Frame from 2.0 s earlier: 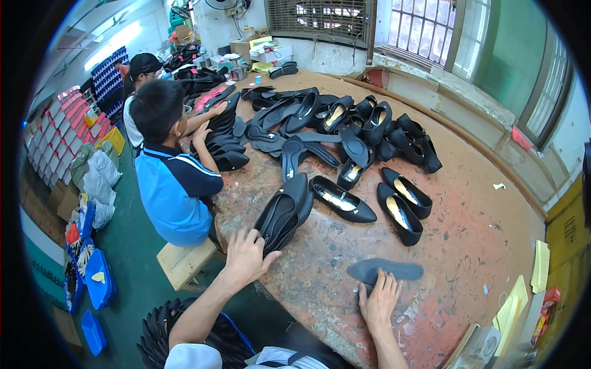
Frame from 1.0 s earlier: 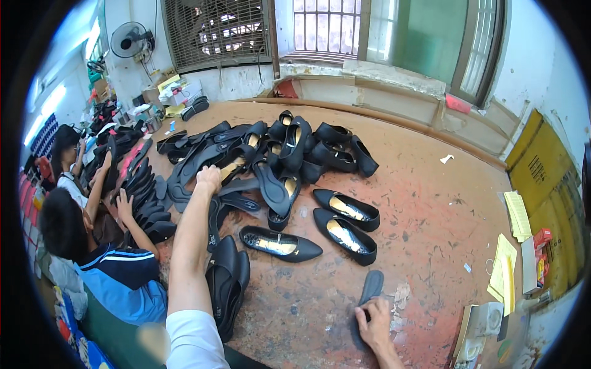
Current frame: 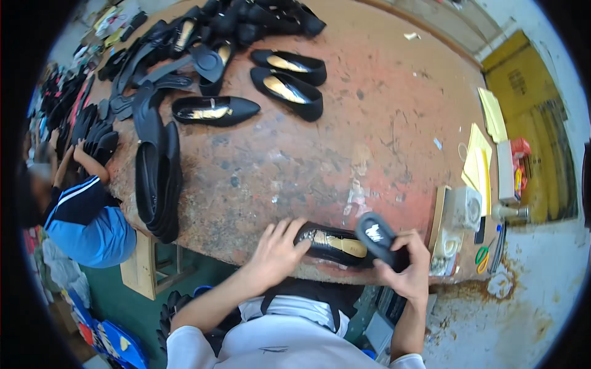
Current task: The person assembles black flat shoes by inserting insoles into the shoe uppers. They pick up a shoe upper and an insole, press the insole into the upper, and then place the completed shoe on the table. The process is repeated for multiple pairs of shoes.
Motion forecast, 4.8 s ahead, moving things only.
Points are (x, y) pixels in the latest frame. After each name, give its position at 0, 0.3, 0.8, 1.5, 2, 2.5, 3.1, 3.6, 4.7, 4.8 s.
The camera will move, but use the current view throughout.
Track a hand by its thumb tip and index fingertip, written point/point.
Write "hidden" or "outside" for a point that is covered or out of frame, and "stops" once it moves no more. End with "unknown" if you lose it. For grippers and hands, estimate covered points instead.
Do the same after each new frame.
black pointed flat shoe: (332, 245) (336, 250) (338, 251) (337, 252) (365, 229) (361, 228) (367, 218) (118, 122) (118, 158) (115, 152)
black insole with grey underside: (386, 244) (344, 254) (338, 250) (335, 250) (360, 240) (355, 236) (362, 228) (110, 137) (113, 164) (104, 157)
left hand: (295, 253)/(300, 242) (309, 268)/(293, 242) (311, 270)/(299, 249) (314, 267)/(303, 248) (347, 281)/(350, 264) (353, 278)/(348, 262) (361, 268)/(357, 250) (157, 177)/(142, 164) (128, 195)/(106, 190) (135, 183)/(119, 173)
right hand: (381, 263)/(395, 249) (348, 270)/(350, 260) (329, 263)/(331, 253) (346, 253)/(363, 248) (320, 261)/(362, 235) (334, 236)/(370, 216) (348, 208)/(373, 210) (351, 229)/(361, 211) (238, 294)/(220, 283) (250, 232)/(233, 213)

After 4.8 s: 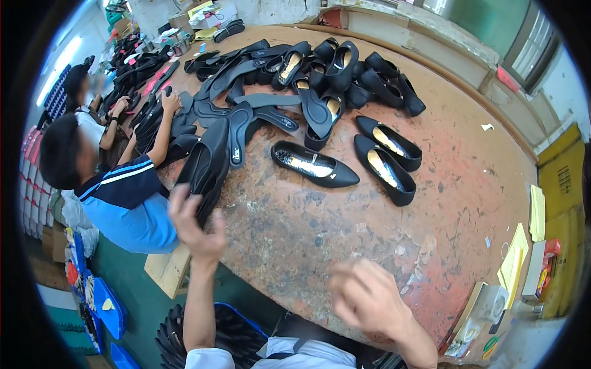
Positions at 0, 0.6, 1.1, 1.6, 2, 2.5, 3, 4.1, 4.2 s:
black pointed flat shoe: (314, 164) (314, 164) (310, 161) (381, 314) (381, 314) (377, 315) (376, 315) (408, 292) (410, 292)
black insole with grey underside: (314, 109) (357, 115) (417, 310) (415, 338) (381, 340) (371, 311) (370, 312) hidden hidden
left hand: (220, 208)/(207, 194) (355, 139)/(344, 133) (331, 184)/(329, 169) (362, 333)/(365, 324) (346, 329)/(349, 320) (343, 322)/(339, 289) (343, 319)/(340, 301) (395, 328)/(403, 313) (396, 326)/(404, 310)
right hand: (339, 298)/(333, 281) (378, 226)/(386, 209) (417, 306)/(430, 302) (400, 350)/(416, 343) (370, 347)/(374, 342) (355, 320)/(359, 314) (353, 321)/(361, 311) (380, 318)/(399, 294) (378, 320)/(398, 296)

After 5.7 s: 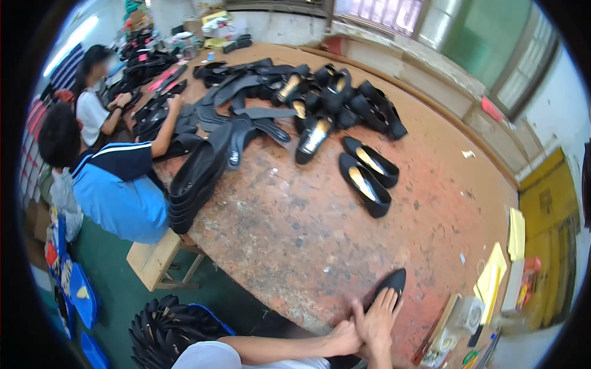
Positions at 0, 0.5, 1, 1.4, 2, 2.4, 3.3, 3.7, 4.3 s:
black pointed flat shoe: (383, 297) (390, 296) (254, 222) (249, 212) (245, 218) stops
black pointed flat shoe: hidden hidden hidden hidden (244, 137) (244, 137) (350, 279) (384, 199) (392, 174)
black insole with grey underside: (380, 304) (386, 305) (254, 228) (248, 217) (244, 223) stops
black insole with grey underside: (238, 141) (238, 141) (238, 141) (263, 140) (312, 251) (360, 265) (426, 309) (394, 325) (367, 302)
black insole with grey underside: (265, 113) (265, 113) (265, 113) (265, 113) (326, 186) stops
left hand: (368, 346)/(366, 331) (379, 339)/(376, 329) (274, 266)/(263, 245) (260, 256)/(247, 232) (328, 223)/(328, 212) (276, 125)/(270, 119) (308, 292)/(318, 288) (365, 221)/(365, 209) (260, 112)/(239, 95)
right hand: (358, 298)/(392, 290) (372, 289)/(398, 287) (301, 220)/(304, 204) (265, 157)/(270, 151) (325, 292)/(329, 284) (364, 298)/(371, 297) (440, 311)/(441, 300) (413, 309)/(406, 305) (373, 301)/(379, 296)

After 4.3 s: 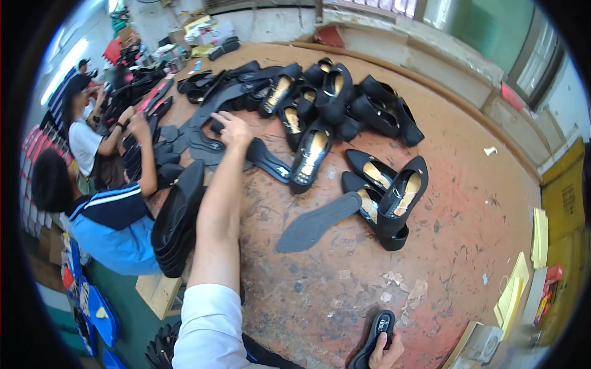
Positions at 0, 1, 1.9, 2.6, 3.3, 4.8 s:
black pointed flat shoe: (222, 120) (290, 77) (360, 363) (355, 362) (387, 339) (383, 340)
black insole with grey underside: (374, 339) (388, 343) (358, 365) (352, 363) (377, 354) (377, 348)
left hand: (243, 127)/(217, 111) (284, 137)/(253, 119) outside/(315, 346) outside/(323, 353) outside outside/(366, 362)
right hand: (382, 333)/(389, 326) (387, 333)/(404, 331) outside/(348, 364) (360, 364)/(382, 355) outside/(373, 360) (369, 349)/(386, 328)

